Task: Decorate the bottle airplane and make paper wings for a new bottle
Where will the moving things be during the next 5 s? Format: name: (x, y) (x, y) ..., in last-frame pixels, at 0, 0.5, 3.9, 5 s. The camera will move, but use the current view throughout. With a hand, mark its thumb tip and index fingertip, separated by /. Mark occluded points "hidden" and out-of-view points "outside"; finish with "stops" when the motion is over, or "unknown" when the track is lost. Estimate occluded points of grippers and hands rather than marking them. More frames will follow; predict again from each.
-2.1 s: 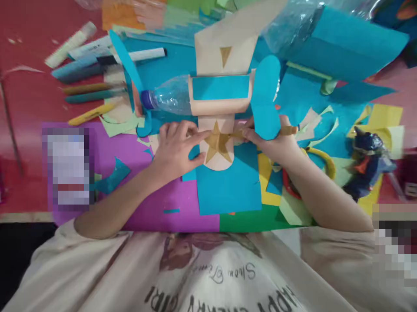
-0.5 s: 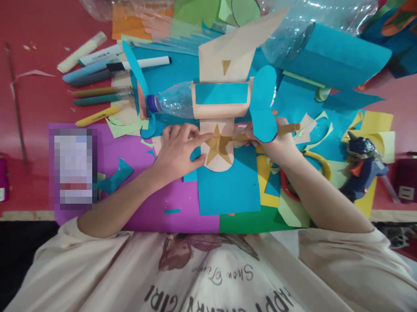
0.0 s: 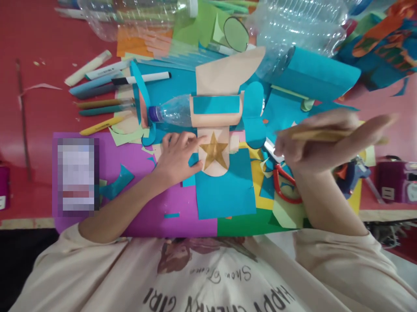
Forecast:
bottle airplane with paper wings: (211, 110) (210, 113) (222, 138) (221, 140)
golden-brown marker: (339, 136) (279, 108) (242, 140) (247, 143)
left hand: (198, 158)/(205, 139) (201, 158)/(204, 130) (201, 158)/(177, 114) (202, 159)/(176, 121)
right hand: (356, 118)/(269, 131) (254, 115)/(266, 94) (218, 152)/(217, 130) (217, 139)/(220, 145)

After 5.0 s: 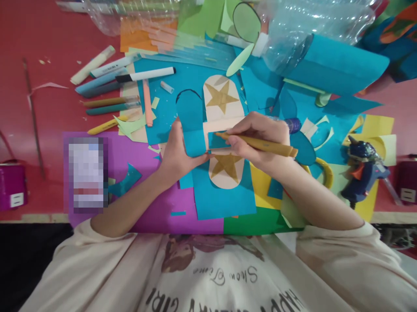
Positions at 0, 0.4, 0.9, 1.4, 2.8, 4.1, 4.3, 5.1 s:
golden-brown marker: (258, 144) (253, 145) (252, 147) (253, 149) (263, 145) (284, 128) (284, 132) (251, 148)
right hand: (226, 139)/(229, 145) (224, 139)/(226, 147) (223, 145)/(224, 151) (223, 148)/(229, 158) (229, 137)/(243, 151) (250, 119)/(246, 120) (239, 128)/(244, 129) (220, 141)/(225, 146)

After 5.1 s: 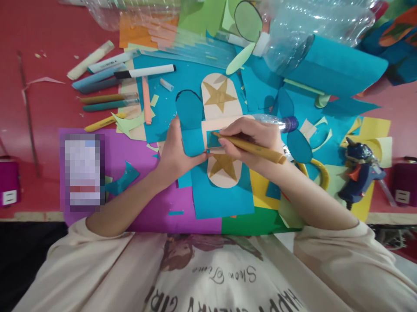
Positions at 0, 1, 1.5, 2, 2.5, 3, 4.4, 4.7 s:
right hand: (220, 141)/(225, 145) (219, 150)/(226, 156) (217, 149)/(220, 151) (217, 152)/(226, 156) (218, 149)/(223, 154) (220, 139)/(222, 143) (222, 145)/(229, 154) (222, 139)/(227, 148)

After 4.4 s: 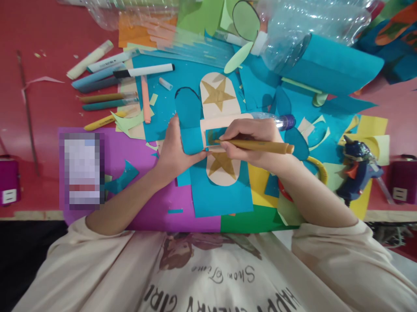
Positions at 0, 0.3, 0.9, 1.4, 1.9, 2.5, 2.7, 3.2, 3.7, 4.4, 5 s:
golden-brown marker: (254, 146) (254, 142) (255, 142) (254, 147) (257, 144) (259, 143) (259, 144) (291, 122) (266, 135) (260, 140) (263, 141)
right hand: (220, 143)/(227, 152) (220, 137)/(225, 146) (220, 137)/(226, 146) (222, 144)/(232, 153) (222, 138)/(230, 147) (223, 136)/(233, 145) (223, 140)/(233, 148) (248, 112)/(249, 125) (230, 130)/(233, 134) (227, 136)/(230, 142) (225, 142)/(231, 149)

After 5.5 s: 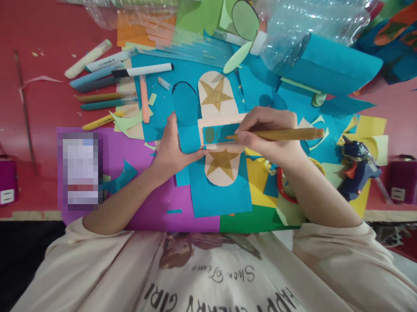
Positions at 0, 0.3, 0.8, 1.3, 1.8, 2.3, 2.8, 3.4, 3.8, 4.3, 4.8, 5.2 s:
golden-brown marker: (275, 134) (267, 133) (266, 135) (272, 139) (265, 142) (262, 136) (263, 139) (265, 140) (263, 137) (265, 137) (265, 138) (262, 139)
right hand: (231, 133)/(239, 145) (229, 129)/(232, 136) (227, 129)/(236, 139) (231, 133)/(244, 146) (228, 139)/(239, 151) (228, 130)/(233, 139) (225, 135)/(233, 145) (228, 138)/(237, 151) (227, 132)/(233, 140) (228, 134)/(236, 146) (228, 135)/(236, 146) (225, 137)/(232, 145)

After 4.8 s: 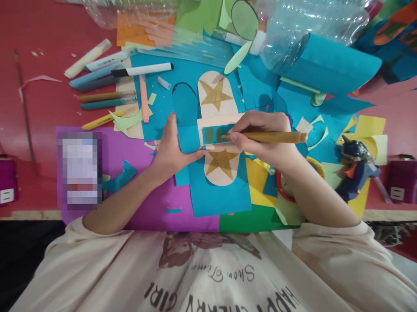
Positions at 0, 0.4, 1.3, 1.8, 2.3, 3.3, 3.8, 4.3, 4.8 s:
right hand: (228, 134)/(236, 145) (224, 136)/(231, 145) (227, 130)/(233, 140) (227, 136)/(242, 148) (228, 127)/(232, 137) (231, 134)/(242, 146) (230, 133)/(242, 145) (229, 128)/(240, 140) (229, 129)/(238, 140)

